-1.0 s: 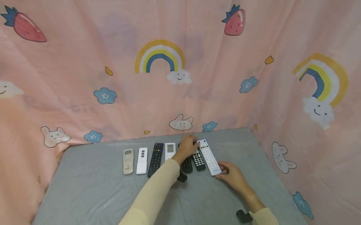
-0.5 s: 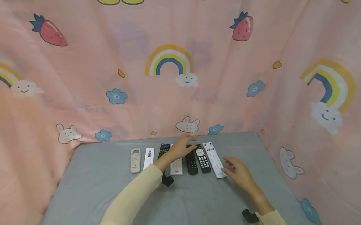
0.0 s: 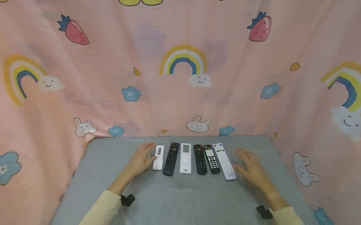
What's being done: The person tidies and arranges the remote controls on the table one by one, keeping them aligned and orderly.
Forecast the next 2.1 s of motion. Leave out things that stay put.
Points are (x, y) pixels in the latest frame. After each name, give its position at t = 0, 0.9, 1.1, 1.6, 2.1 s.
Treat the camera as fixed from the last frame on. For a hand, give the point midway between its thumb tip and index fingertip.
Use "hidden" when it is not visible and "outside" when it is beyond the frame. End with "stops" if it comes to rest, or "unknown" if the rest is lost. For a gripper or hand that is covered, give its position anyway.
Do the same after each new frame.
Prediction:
left hand: (162, 150) (154, 162) (163, 164) (168, 166) (170, 165)
right hand: (238, 157) (224, 149) (206, 143) (185, 141) (183, 143)

